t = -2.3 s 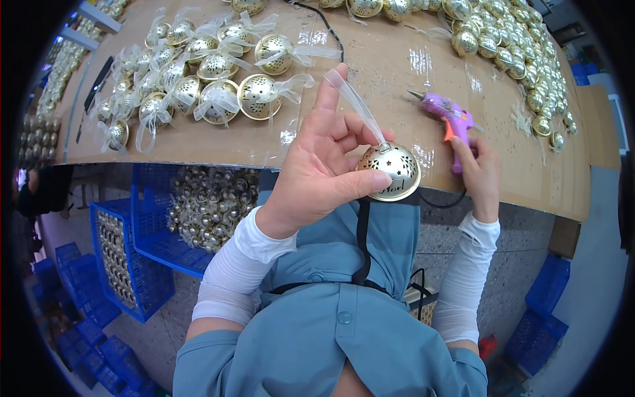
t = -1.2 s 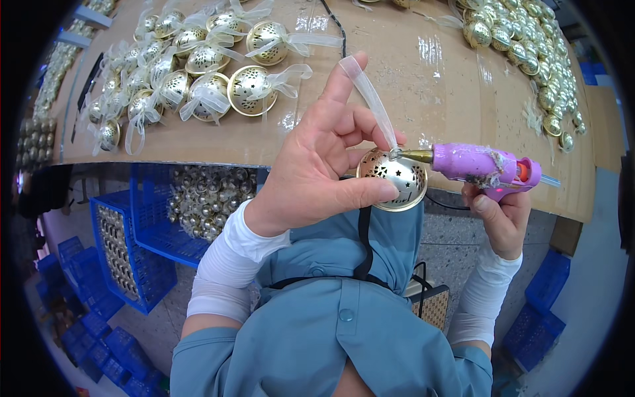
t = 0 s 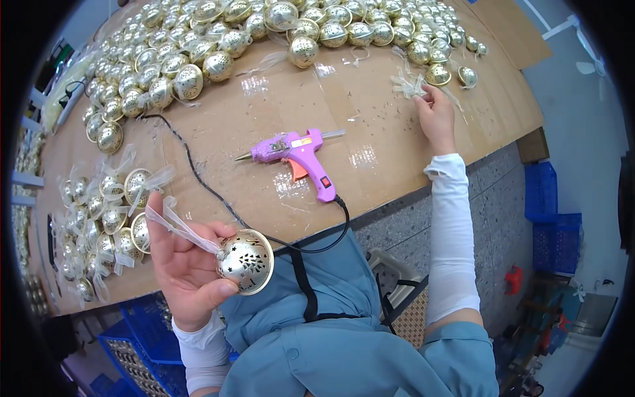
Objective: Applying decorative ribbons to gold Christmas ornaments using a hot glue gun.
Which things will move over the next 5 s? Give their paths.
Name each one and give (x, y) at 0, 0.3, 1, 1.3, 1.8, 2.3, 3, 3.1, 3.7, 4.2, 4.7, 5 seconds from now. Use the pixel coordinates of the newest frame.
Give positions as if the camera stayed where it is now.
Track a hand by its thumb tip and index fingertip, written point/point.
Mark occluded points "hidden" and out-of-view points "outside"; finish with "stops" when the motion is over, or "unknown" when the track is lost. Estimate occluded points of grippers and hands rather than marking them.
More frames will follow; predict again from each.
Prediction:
gold ornament with ribbon loop: (245, 262) (252, 252) (271, 251) (273, 250) (268, 269) (273, 274) (280, 262) (279, 262) (269, 272) (268, 272) (205, 280) (207, 268)
sheer white ribbon bow: (409, 89) (388, 103) (387, 113) (373, 128) (372, 146) (376, 157) (315, 310) (302, 303) (275, 266) (279, 255) (196, 265) (207, 258)
left hand: (237, 288)/(156, 191) (245, 276)/(162, 184) (264, 278)/(180, 178) (265, 271)/(192, 174) (266, 287)/(198, 190) (268, 293)/(197, 191) (287, 272)/(223, 182) (288, 273)/(225, 184) (284, 281)/(224, 201) (279, 281)/(217, 197) (213, 290)/(145, 210) (225, 279)/(151, 204)
right hand: (418, 96)/(421, 91) (394, 121)/(396, 110) (394, 107)/(386, 101) (383, 131)/(374, 119) (381, 146)/(371, 137) (384, 155)/(379, 146) (331, 275)/(327, 262) (320, 279)/(315, 261) (293, 258)/(276, 244) (293, 256)/(278, 208) (290, 191)/(279, 141) (216, 260)/(190, 193)

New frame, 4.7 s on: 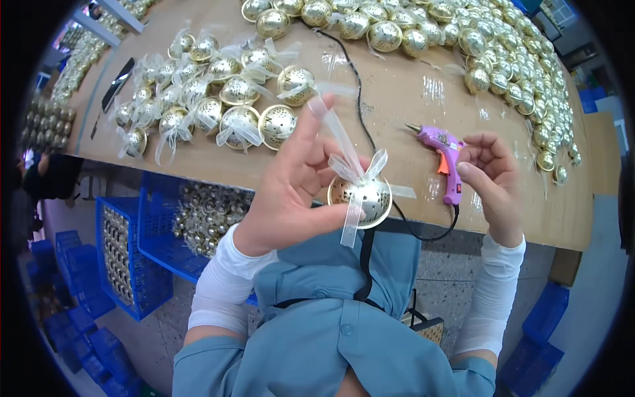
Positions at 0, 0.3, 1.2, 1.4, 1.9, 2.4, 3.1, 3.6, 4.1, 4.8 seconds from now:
gold ornament with ribbon loop: (360, 199) (367, 190) (372, 197) (374, 195) (236, 57) (209, 16) hidden hidden hidden hidden
sheer white ribbon bow: (362, 181) (375, 180) (380, 185) (380, 183) (223, 34) (204, 5) hidden hidden hidden hidden
gold ornament with ribbon loop: (385, 37) (385, 37) (385, 37) (385, 37) (385, 37) (384, 36) (437, 89) (447, 207) (428, 220) (421, 219)
left hand: (361, 213)/(334, 98) (370, 211)/(346, 97) (377, 215)/(341, 101) (377, 213)/(340, 100) (226, 59)/outside (212, 13)/outside (233, 9)/outside (410, 207)/(404, 190) (371, 161)/(396, 133) (389, 208)/(387, 121)
right hand: (457, 174)/(462, 134) (386, 188)/(396, 118) (391, 189)/(390, 130) (396, 184)/(391, 128) (431, 66)/(432, 33) (401, 40)/(390, 25) (447, 124)/(432, 54) (463, 242)/(436, 164) (455, 242)/(417, 178) (451, 227)/(406, 179)

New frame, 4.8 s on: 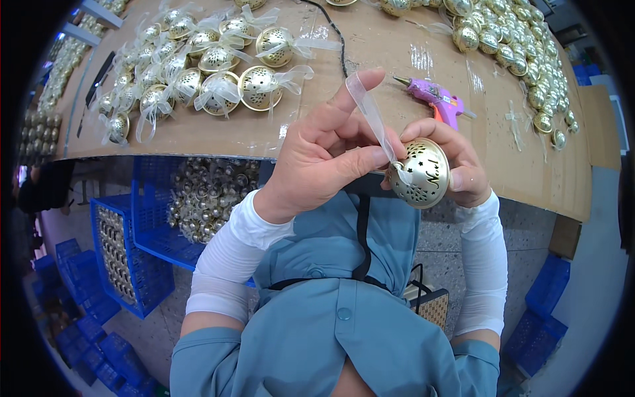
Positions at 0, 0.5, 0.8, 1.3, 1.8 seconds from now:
gold ornament with ribbon loop: (420, 173) (407, 177) (404, 171) (397, 161) (368, 148)
left hand: (383, 161)/(373, 69) (361, 142)/(398, 115) (366, 153)/(347, 73) (373, 170)/(330, 69) (360, 156)/(303, 64)
right hand: (453, 181)/(400, 134) (444, 172)/(386, 140) (441, 167)/(385, 137) (432, 154)/(376, 128) (438, 141)/(425, 128)

